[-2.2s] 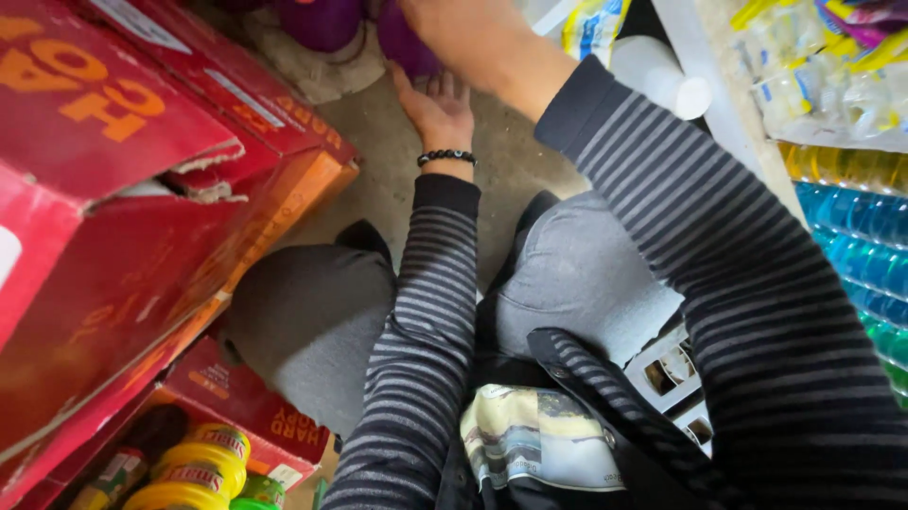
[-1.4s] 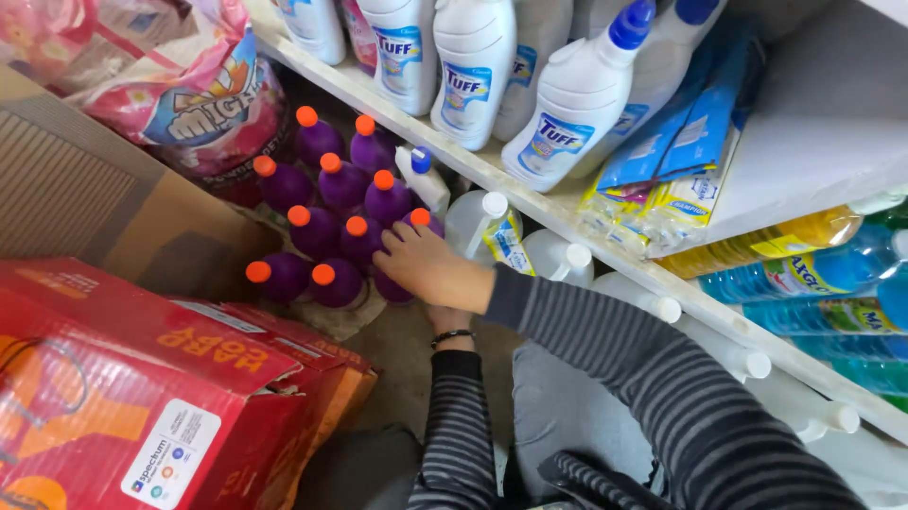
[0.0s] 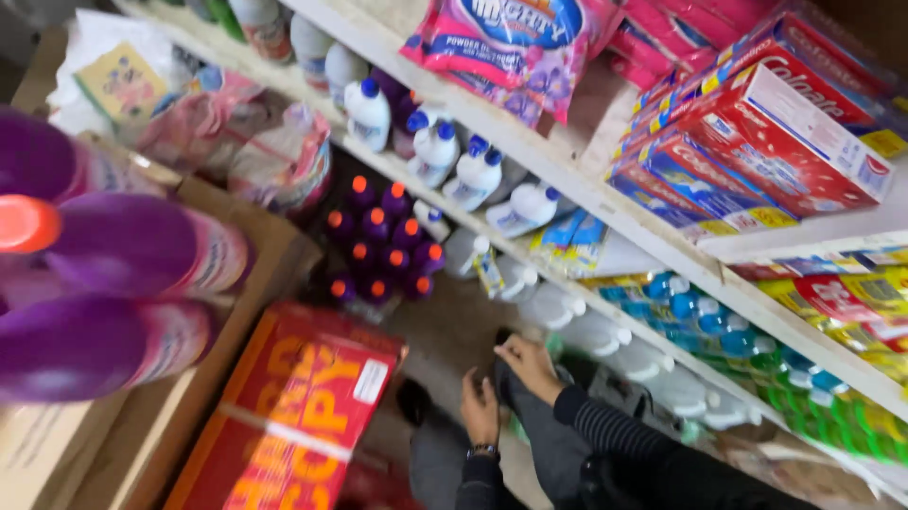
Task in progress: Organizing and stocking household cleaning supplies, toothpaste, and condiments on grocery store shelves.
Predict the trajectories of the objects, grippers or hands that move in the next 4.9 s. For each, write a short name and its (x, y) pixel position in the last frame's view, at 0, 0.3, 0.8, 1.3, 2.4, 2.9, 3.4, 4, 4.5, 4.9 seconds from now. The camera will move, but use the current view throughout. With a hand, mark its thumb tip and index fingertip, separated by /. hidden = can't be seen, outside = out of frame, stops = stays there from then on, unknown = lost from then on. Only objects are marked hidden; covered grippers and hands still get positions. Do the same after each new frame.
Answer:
pink detergent powder pack: (497, 42) (497, 42) (497, 42) (455, 33) (466, 41) stops
pink detergent powder pack: (667, 25) (667, 25) (667, 25) (667, 25) (537, 116) (576, 99) (571, 112) (572, 109) (575, 120) (579, 123)
left hand: (482, 378)/(471, 368) (483, 420)/(470, 404) (445, 259)/(434, 247) (384, 46)/(361, 30) (498, 136)/(478, 119) (538, 125)/(518, 120) (542, 103)/(535, 81) (541, 116)/(533, 96) (563, 93)/(535, 106) (572, 86)/(560, 67)
right hand: (500, 347)/(502, 343) (524, 377)/(529, 373) (584, 290)/(580, 277) (491, 165)/(477, 170) (555, 181)/(559, 179) (597, 161)/(626, 125) (588, 174)/(596, 163) (571, 194)/(606, 147) (564, 197)/(606, 143) (555, 203)/(597, 144)

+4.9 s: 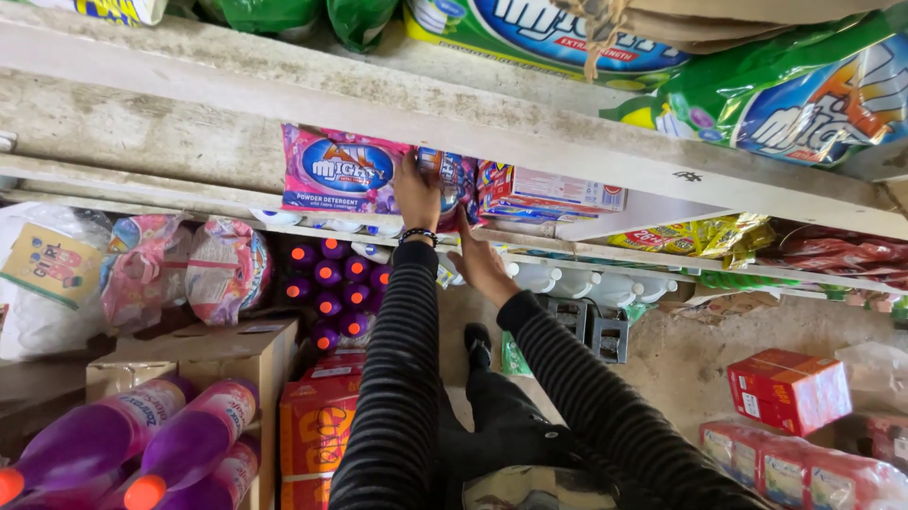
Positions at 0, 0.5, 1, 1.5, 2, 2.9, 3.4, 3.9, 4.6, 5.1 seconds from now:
pink detergent powder pack: (448, 184) (422, 196) stops
left hand: (432, 170)/(419, 154) (478, 276)/(451, 246) (605, 383)/(606, 340) (527, 411)/(516, 385) (541, 457)/(524, 442) (592, 463)/(584, 449) (631, 488)/(623, 478) (601, 478)/(591, 466) (627, 469)/(618, 453) (555, 452)/(549, 440)
right hand: (452, 256)/(464, 205) (461, 295)/(461, 261) (598, 368)/(579, 331) outside outside outside outside outside outside (706, 504)/(703, 503)

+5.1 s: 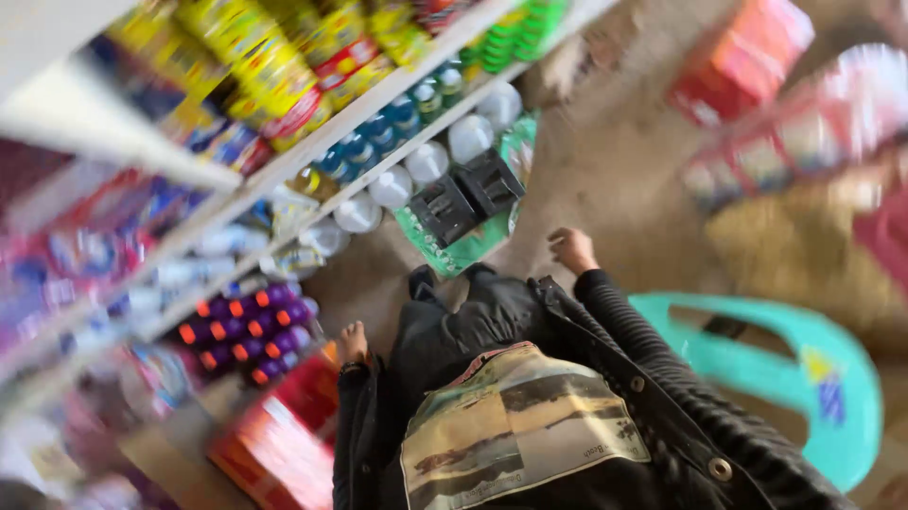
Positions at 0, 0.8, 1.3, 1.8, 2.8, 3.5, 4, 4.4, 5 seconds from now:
dark sauce bottle with yellow cap: outside outside outside outside outside (284, 415) (190, 172) outside outside
left hand: (359, 316)/(354, 310) (424, 437)/(427, 445) (433, 455)/(437, 459) outside outside (326, 401)/(297, 396) (283, 170)/(239, 168) (156, 11)/outside outside
right hand: (550, 247)/(552, 247) (460, 242)/(460, 238) (444, 262)/(441, 254) (389, 315)/(397, 306) outside (286, 335)/(287, 316) (218, 95)/(181, 29) outside outside

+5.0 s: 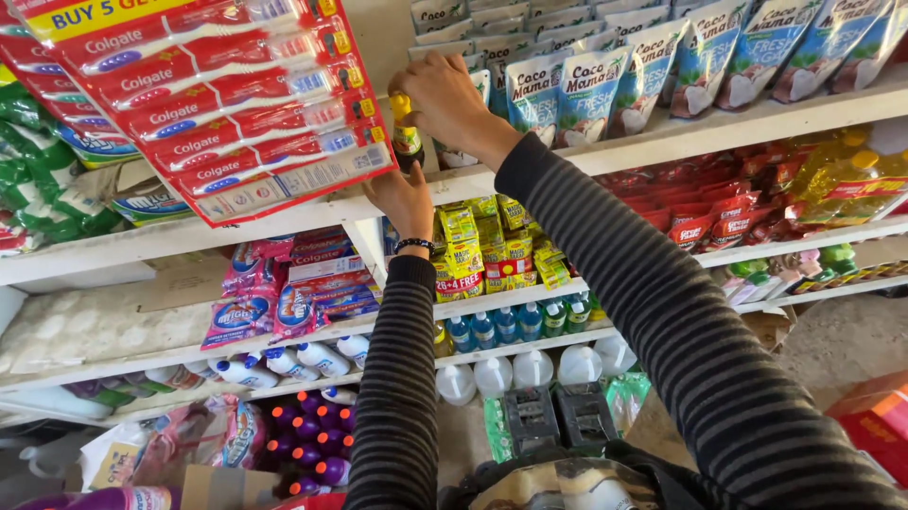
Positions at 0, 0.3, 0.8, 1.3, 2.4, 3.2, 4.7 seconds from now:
dark sauce bottle with yellow cap: (406, 135) (409, 135) (417, 135) (421, 135) (430, 129) hidden hidden
left hand: (418, 163)/(389, 156) (423, 165)/(393, 144) (433, 166)/(401, 141) (430, 160)/(404, 131) (431, 154)/(421, 135) (428, 470)/(390, 451) outside
right hand: (405, 126)/(395, 93) (407, 121)/(393, 96) (411, 101)/(405, 100) (411, 92)/(409, 97) (421, 82)/(418, 83) (483, 378)/(480, 353) outside

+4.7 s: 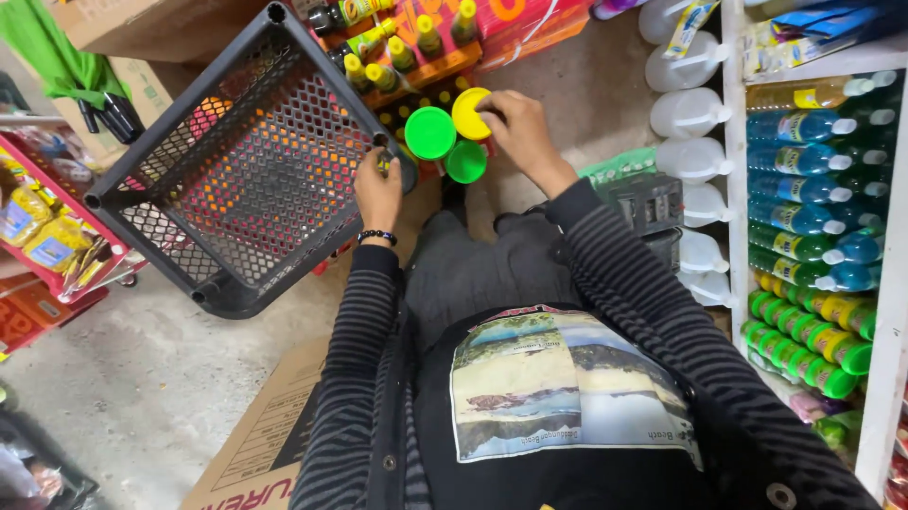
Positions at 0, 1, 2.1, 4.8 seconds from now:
dark sauce bottle with yellow cap: (382, 78) (399, 92) (679, 218) outside
left hand: (396, 160)/(379, 149) (389, 97)/(400, 95) (653, 261)/(650, 213) outside
right hand: (484, 113)/(483, 106) (403, 100)/(398, 73) (741, 189)/(734, 182) outside

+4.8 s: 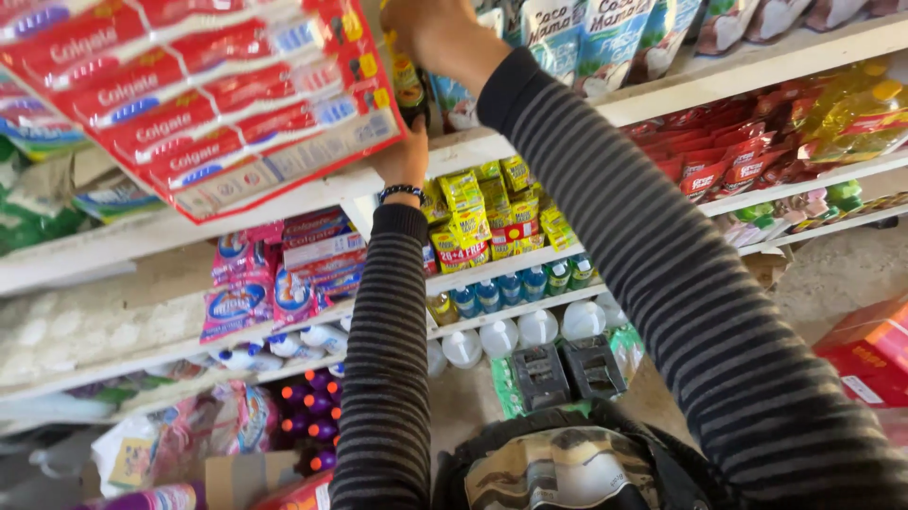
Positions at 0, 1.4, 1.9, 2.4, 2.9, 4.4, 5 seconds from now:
left hand: (422, 117)/(388, 104) (419, 141)/(387, 125) (446, 406)/(427, 388) outside outside outside outside

